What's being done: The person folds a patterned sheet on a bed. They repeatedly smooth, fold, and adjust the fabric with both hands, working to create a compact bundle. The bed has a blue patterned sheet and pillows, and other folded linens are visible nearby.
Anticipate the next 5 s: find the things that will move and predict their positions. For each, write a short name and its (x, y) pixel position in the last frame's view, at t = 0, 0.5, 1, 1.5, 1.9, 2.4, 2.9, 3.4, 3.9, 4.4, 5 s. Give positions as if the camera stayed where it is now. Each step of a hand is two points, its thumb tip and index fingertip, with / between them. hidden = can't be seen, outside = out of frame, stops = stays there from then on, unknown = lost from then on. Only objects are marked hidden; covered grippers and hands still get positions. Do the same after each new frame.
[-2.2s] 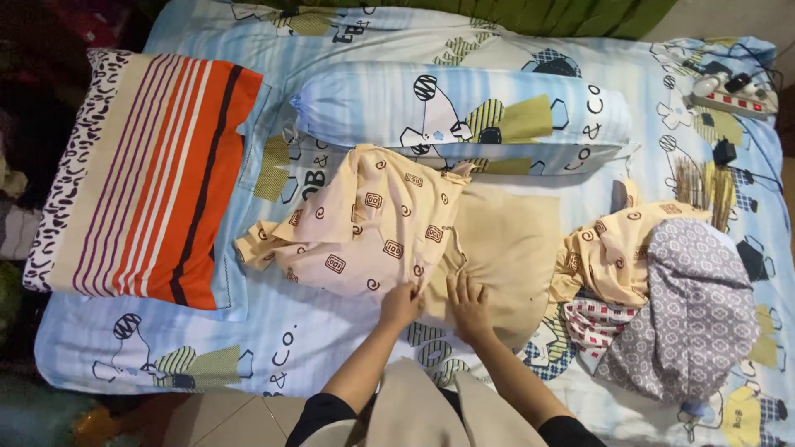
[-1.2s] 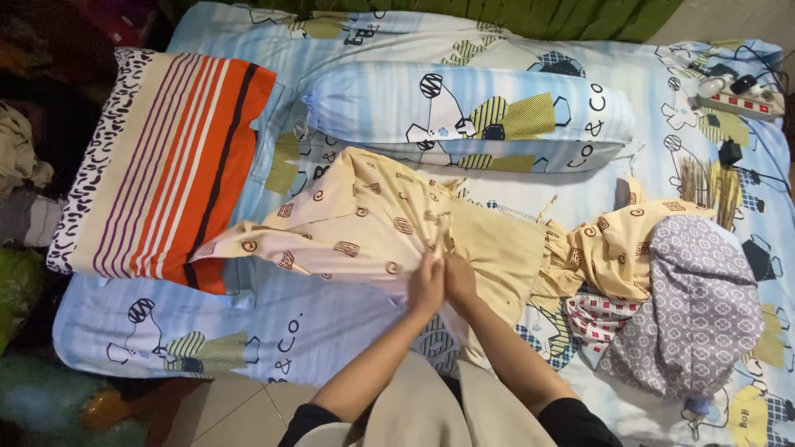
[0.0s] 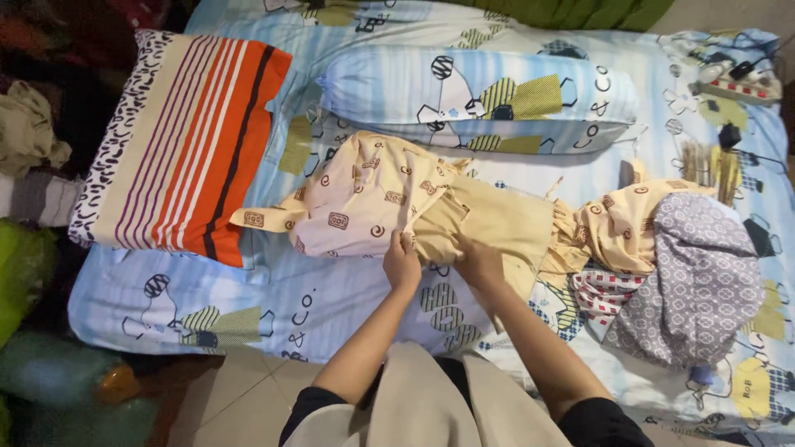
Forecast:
cream pillowcase with brown swirl pattern: (364, 199) (352, 234) (366, 256) (366, 244) (368, 240) (376, 237) (382, 159) (365, 189) (361, 209) (348, 220) (358, 218)
plain beige pillow: (494, 236) (503, 260) (484, 272) (478, 274) (476, 258) (476, 249) (488, 215) (492, 225) (495, 243) (480, 253) (495, 255)
left hand: (406, 236)/(408, 238) (473, 232)/(472, 228) (436, 278)/(428, 285) (432, 228)/(420, 215) (411, 204)/(393, 194) (405, 183)/(393, 188) (418, 181)/(405, 189) (448, 202)/(429, 199) (463, 199)/(461, 202) (428, 232)/(417, 221) (457, 229)/(457, 234)
right hand: (453, 259)/(451, 234) (462, 251)/(465, 248) (446, 324)/(441, 301) (470, 249)/(477, 236) (470, 227)/(483, 213) (481, 207)/(490, 206) (508, 202)/(518, 212) (486, 229)/(505, 197) (448, 227)/(455, 220) (440, 229)/(453, 216) (444, 236)/(451, 239)

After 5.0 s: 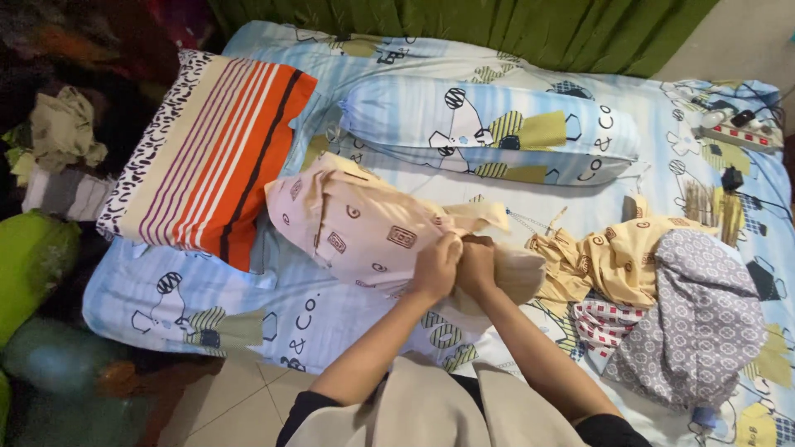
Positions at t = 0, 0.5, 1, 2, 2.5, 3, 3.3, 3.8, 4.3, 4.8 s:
cream pillowcase with brown swirl pattern: (366, 227) (362, 236) (388, 251) (456, 248) (433, 242) (421, 239) (417, 239) (406, 243) (377, 241) (377, 245)
plain beige pillow: (497, 276) (484, 278) (528, 268) (602, 268) (577, 268) (561, 260) (550, 263) (537, 263) (512, 268) (497, 271)
left hand: (460, 245)/(460, 251) (443, 259)/(445, 252) (309, 228)/(298, 206) (411, 206)/(419, 202) (420, 198)/(421, 204) (467, 240)/(464, 217) (501, 244)/(491, 235) (527, 227)/(522, 230) (481, 237)/(465, 226) (479, 237)/(460, 243)
right hand: (448, 254)/(455, 257) (446, 236)/(457, 247) (474, 238)/(488, 260) (553, 235)/(563, 257) (522, 236)/(534, 254) (522, 245)/(523, 232) (553, 268)/(560, 236) (512, 257)/(522, 255) (479, 270)/(486, 244) (496, 295)/(501, 256)

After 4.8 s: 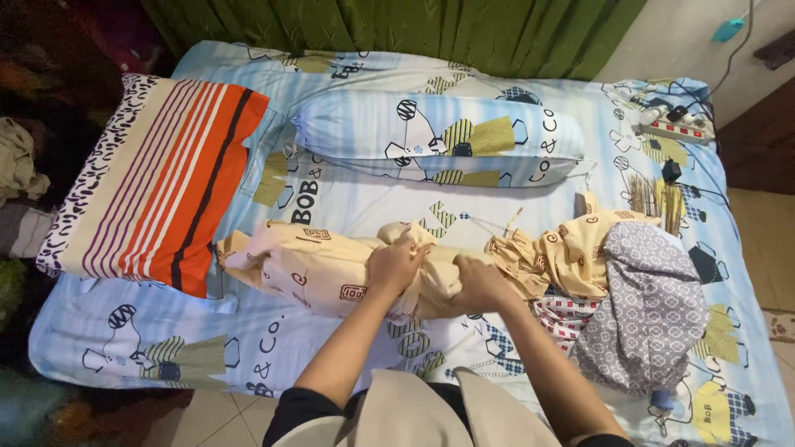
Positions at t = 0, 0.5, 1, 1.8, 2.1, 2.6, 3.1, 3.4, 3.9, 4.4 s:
cream pillowcase with brown swirl pattern: (325, 264) (343, 239) (343, 242) (348, 219) (343, 215) (336, 227) (339, 222) (338, 228) (331, 213) (345, 227)
plain beige pillow: (450, 281) (480, 246) (463, 267) (464, 265) (455, 261) (448, 247) (454, 266) (457, 273) (466, 263) (476, 271)
left hand: (425, 249)/(409, 256) (448, 241)/(434, 245) (408, 312)/(397, 307) (429, 239)/(421, 222) (436, 235)/(419, 220) (417, 225)/(410, 223) (425, 223)/(422, 211) (424, 214)/(417, 218) (413, 242)/(400, 226) (457, 252)/(457, 241)
right hand: (449, 306)/(453, 265) (458, 279)/(474, 267) (463, 340)/(454, 320) (455, 279)/(455, 259) (456, 235)/(457, 240) (439, 213)/(454, 202) (426, 248)/(439, 230) (433, 249)/(435, 236) (425, 276)/(421, 248) (416, 288)/(420, 280)

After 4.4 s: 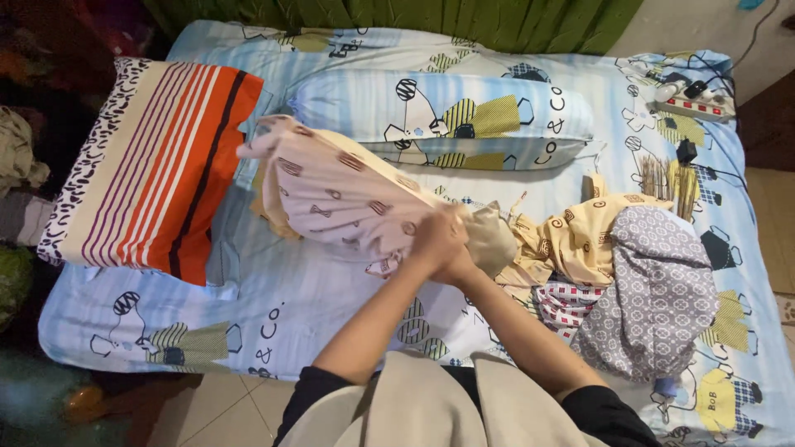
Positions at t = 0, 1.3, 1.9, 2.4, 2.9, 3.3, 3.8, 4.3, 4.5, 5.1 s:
cream pillowcase with brown swirl pattern: (348, 196) (356, 180) (364, 176) (361, 200) (367, 206) (355, 199) (353, 196) (359, 200) (361, 201) (348, 208)
plain beige pillow: (482, 242) (475, 229) (473, 226) (468, 276) (474, 284) (469, 256) (471, 240) (490, 254) (492, 255) (491, 234)
left hand: (463, 221)/(463, 211) (460, 248)/(444, 217) (460, 241)/(455, 254) (453, 209)/(437, 201) (492, 229)/(484, 216) (471, 232)/(467, 221) (426, 223)/(442, 210) (448, 237)/(431, 214) (453, 239)/(432, 217) (417, 203)/(412, 208)
right hand: (420, 259)/(424, 251) (467, 237)/(474, 208) (464, 235)/(468, 206) (466, 260)/(467, 233) (471, 251)/(478, 250) (460, 257)/(465, 240) (458, 244)/(469, 246) (486, 237)/(475, 237) (494, 238)/(478, 243) (488, 253)/(515, 211)

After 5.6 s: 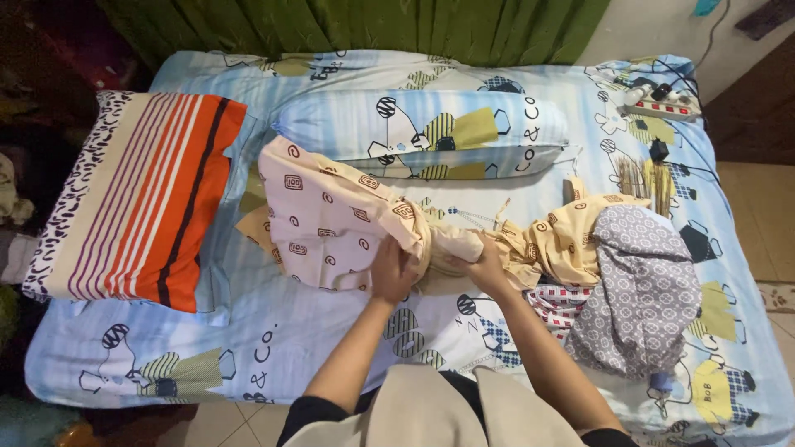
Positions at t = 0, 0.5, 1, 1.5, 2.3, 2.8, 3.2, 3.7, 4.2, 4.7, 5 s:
cream pillowcase with brown swirl pattern: (338, 221) (354, 219) (371, 220) (377, 219) (365, 203) (361, 213) (354, 206) (353, 207) (349, 219) (340, 239) (341, 235)
plain beige pillow: (453, 251) (452, 286) (451, 316) (458, 305) (433, 270) (450, 254) (451, 258) (447, 239) (471, 231) (480, 255) (482, 259)
left hand: (418, 262)/(404, 233) (462, 244)/(458, 230) (432, 284)/(427, 262) (430, 280)/(430, 272) (395, 260)/(390, 248) (401, 271)/(394, 268) (393, 239)/(389, 230) (365, 243)/(353, 233) (428, 249)/(406, 245) (417, 255)/(421, 243) (437, 256)/(429, 240)
right hand: (446, 262)/(459, 234) (427, 255)/(434, 239) (451, 247)/(456, 236) (463, 292)/(483, 264) (450, 243)/(463, 245) (472, 228)/(479, 235) (477, 258)/(463, 271) (472, 232)/(461, 235) (496, 237)/(490, 239) (512, 235)/(521, 210) (448, 265)/(457, 252)

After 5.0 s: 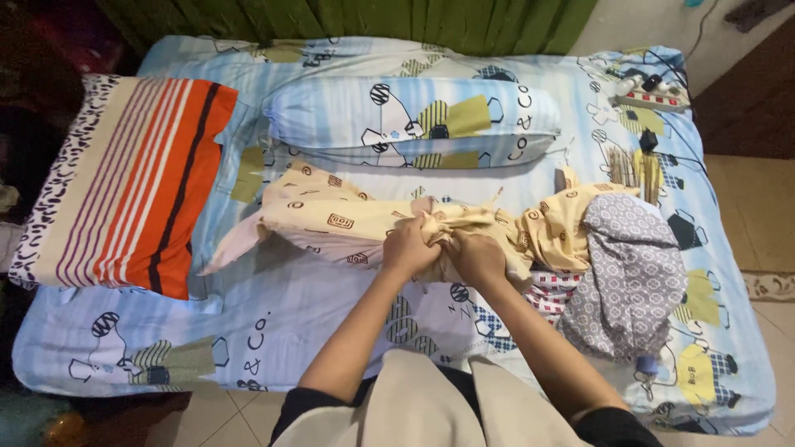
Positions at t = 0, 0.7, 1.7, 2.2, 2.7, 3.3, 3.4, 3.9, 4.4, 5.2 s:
cream pillowcase with brown swirl pattern: (338, 221) (313, 261) (330, 247) (335, 243) (312, 240) (348, 251) (335, 244) (324, 233) (333, 237) (349, 230)
plain beige pillow: (478, 246) (447, 262) (461, 268) (459, 273) (457, 257) (464, 265) (457, 267) (462, 275) (479, 283) (483, 264)
left hand: (434, 242)/(427, 227) (414, 258)/(417, 243) (436, 265)/(441, 247) (394, 255)/(384, 227) (430, 227)/(416, 235) (358, 228)/(355, 228) (385, 236)/(385, 239) (428, 225)/(420, 216) (444, 252)/(436, 232) (477, 237)/(469, 223)
right hand: (445, 251)/(454, 238) (444, 256)/(447, 241) (451, 251)/(453, 233) (452, 248)/(453, 233) (434, 224)/(437, 216) (449, 233)/(453, 226) (439, 242)/(443, 234) (438, 240)/(441, 223) (499, 285)/(508, 250) (465, 247)/(475, 231)

